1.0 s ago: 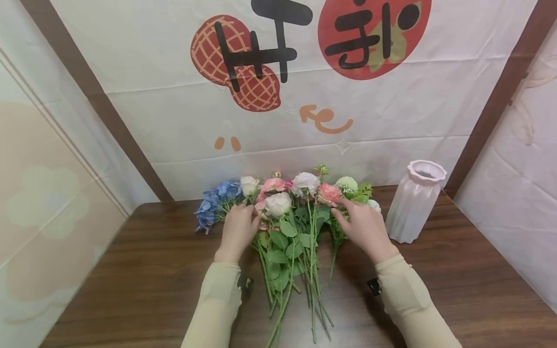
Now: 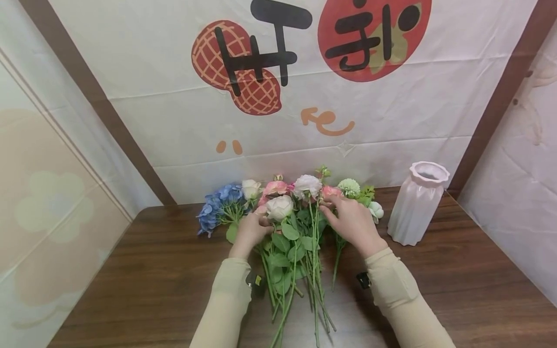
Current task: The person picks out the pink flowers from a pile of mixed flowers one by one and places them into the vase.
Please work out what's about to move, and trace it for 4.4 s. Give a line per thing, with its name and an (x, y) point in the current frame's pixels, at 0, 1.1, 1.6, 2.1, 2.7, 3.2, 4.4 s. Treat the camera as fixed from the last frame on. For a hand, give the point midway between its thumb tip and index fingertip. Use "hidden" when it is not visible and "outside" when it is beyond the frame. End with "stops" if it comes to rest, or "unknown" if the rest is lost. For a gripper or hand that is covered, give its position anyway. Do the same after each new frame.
pink multi-bloom flower sprig with bud: (265, 202) (263, 206) (262, 205) (258, 197) (251, 182) (243, 170) (229, 156)
left hand: (262, 228) (258, 225) (260, 221) (253, 215) (244, 204) (239, 196) (243, 182)
right hand: (310, 204) (310, 205) (308, 204) (308, 205) (309, 204) (307, 199) (302, 185)

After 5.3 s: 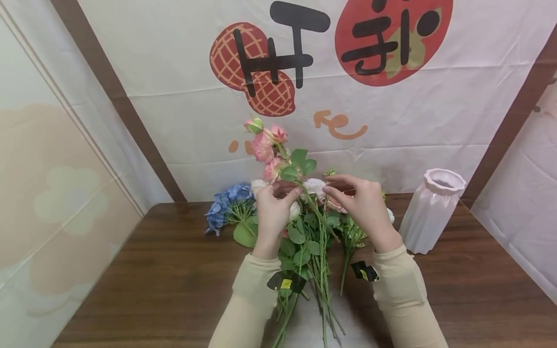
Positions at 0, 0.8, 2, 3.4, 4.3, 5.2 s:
pink multi-bloom flower sprig with bud: (280, 160) (285, 162) (300, 156) (365, 100) (406, 74) (413, 105)
left hand: (289, 186) (296, 187) (283, 187) (232, 202) (215, 210) (194, 215)
right hand: (313, 184) (305, 196) (315, 189) (370, 146) (408, 123) (413, 150)

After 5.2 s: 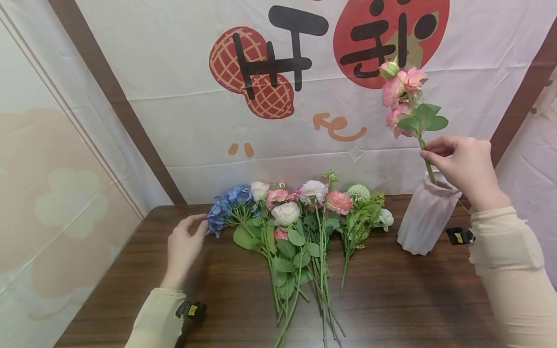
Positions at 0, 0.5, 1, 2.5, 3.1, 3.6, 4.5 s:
pink multi-bloom flower sprig with bud: (411, 107) (411, 120) (415, 125) (427, 137) (435, 141) (432, 143) (426, 152)
left hand: (195, 218) (193, 218) (194, 218) (186, 220) (181, 222) (173, 226) (167, 227)
right hand: (411, 151) (413, 160) (414, 164) (418, 165) (423, 174) (422, 174) (426, 164)

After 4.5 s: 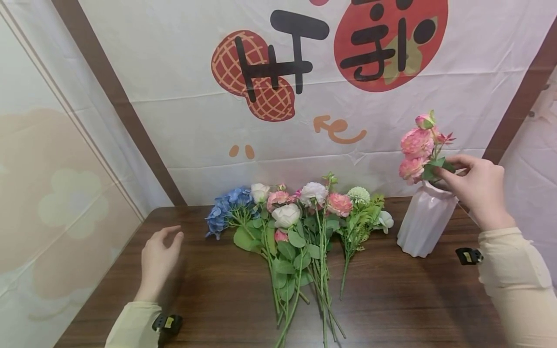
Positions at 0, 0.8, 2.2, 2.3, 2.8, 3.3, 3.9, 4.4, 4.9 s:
single deep pink rose: (280, 236) (280, 236) (280, 236) (280, 236) (280, 236) (280, 236) (283, 238) (282, 233) (279, 217)
left hand: (168, 228) (171, 228) (237, 212) (244, 216) (266, 238) (272, 248) (268, 245) (264, 244) (266, 229)
right hand: (426, 167) (435, 167) (383, 162) (376, 165) (345, 179) (330, 186) (323, 196) stops

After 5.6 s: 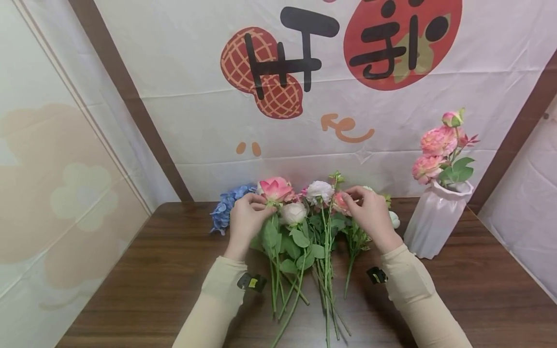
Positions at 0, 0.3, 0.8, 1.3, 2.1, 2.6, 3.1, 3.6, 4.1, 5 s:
single deep pink rose: (275, 192) (267, 181) (249, 170) (238, 162) (240, 155) (257, 157) (273, 163) (277, 166) (281, 168) (301, 164)
left hand: (260, 205) (254, 197) (240, 184) (232, 178) (240, 169) (256, 171) (272, 177) (277, 179) (281, 181) (270, 190)
right hand: (330, 194) (331, 193) (334, 190) (332, 189) (316, 183) (307, 187) (298, 194) (296, 196) (298, 195) (319, 187)

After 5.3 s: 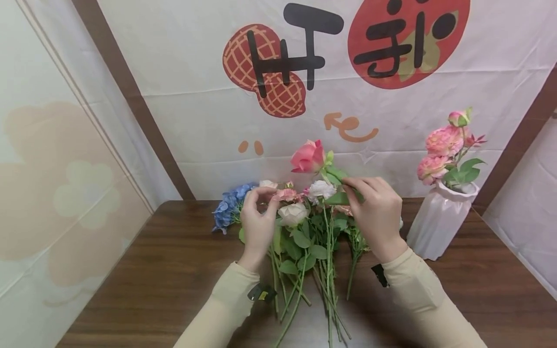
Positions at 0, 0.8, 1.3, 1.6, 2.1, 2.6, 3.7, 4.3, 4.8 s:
single deep pink rose: (311, 159) (311, 153) (319, 144) (326, 142) (346, 133) (372, 125) (422, 123) (442, 129) (434, 132)
left hand: (265, 193) (231, 201) (215, 206) (211, 207) (208, 207) (199, 212) (181, 217) (180, 217) (169, 221)
right hand: (331, 182) (342, 163) (354, 151) (360, 149) (374, 146) (393, 146) (426, 152) (439, 163) (433, 159)

